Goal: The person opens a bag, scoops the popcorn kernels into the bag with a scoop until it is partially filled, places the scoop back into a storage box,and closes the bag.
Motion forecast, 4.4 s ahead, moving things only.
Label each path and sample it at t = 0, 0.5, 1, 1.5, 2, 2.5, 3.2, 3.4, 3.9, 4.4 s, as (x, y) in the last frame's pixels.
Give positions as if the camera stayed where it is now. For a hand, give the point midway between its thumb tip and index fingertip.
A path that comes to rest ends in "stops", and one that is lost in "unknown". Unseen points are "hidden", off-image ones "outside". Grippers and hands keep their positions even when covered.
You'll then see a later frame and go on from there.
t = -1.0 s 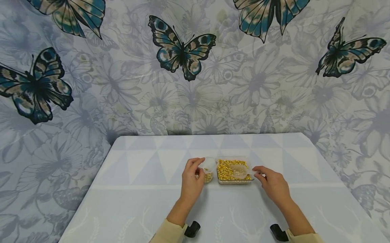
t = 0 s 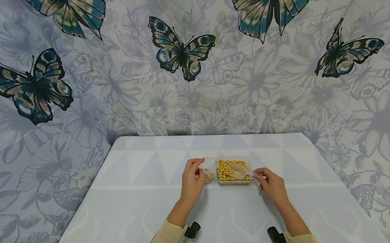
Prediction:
translucent plastic scoop: (240, 172) (240, 172) (240, 172) (241, 170) (242, 166) (241, 163) (233, 164) (230, 165) (227, 165) (227, 165)
right hand: (255, 176) (256, 176) (256, 177) (259, 176) (262, 174) (263, 169) (254, 169) (251, 170) (248, 169) (248, 168)

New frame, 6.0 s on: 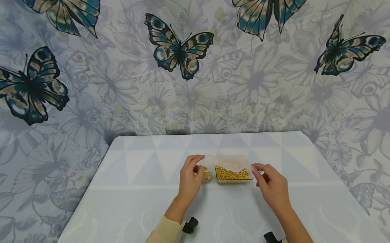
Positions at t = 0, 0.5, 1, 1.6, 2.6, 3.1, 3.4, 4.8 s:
translucent plastic scoop: (232, 164) (242, 163) (242, 167) (250, 169) (244, 169) (241, 171) stops
right hand: (253, 170) (264, 171) (263, 172) (267, 168) (259, 171) (256, 174) stops

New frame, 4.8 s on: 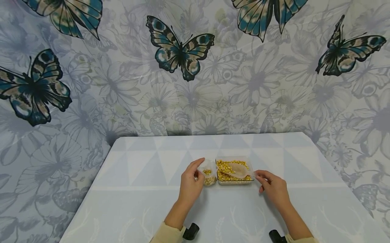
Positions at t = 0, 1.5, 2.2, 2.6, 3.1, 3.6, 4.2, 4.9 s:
translucent plastic scoop: (240, 171) (240, 166) (232, 167) (229, 168) (228, 168) (228, 168) (228, 168) (230, 171)
right hand: (257, 176) (262, 173) (255, 172) (252, 174) (250, 172) (249, 171) (250, 171) (251, 176)

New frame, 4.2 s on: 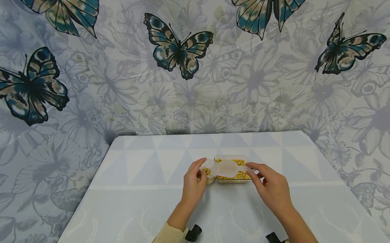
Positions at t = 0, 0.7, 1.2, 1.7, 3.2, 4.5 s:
translucent plastic scoop: (227, 167) (228, 171) (230, 172) (239, 164) (242, 169) (238, 170)
right hand: (248, 170) (250, 176) (253, 175) (263, 170) (257, 171) (253, 173)

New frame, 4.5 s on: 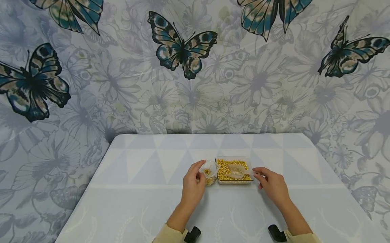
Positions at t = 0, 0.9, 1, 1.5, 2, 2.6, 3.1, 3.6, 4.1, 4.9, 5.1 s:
translucent plastic scoop: (239, 171) (239, 170) (239, 170) (239, 170) (239, 171) (241, 164) (240, 162) (235, 165) (231, 167) stops
right hand: (254, 174) (256, 176) (256, 177) (257, 177) (258, 178) (264, 171) (264, 169) (259, 172) (253, 175) (249, 174) (249, 173)

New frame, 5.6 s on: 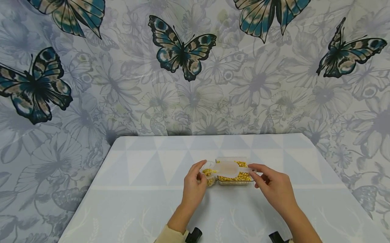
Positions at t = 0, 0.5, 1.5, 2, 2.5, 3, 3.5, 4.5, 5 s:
translucent plastic scoop: (228, 169) (229, 169) (243, 163) (247, 170) (244, 171) (241, 171) stops
right hand: (250, 172) (251, 172) (266, 167) (265, 170) (260, 172) (258, 175) stops

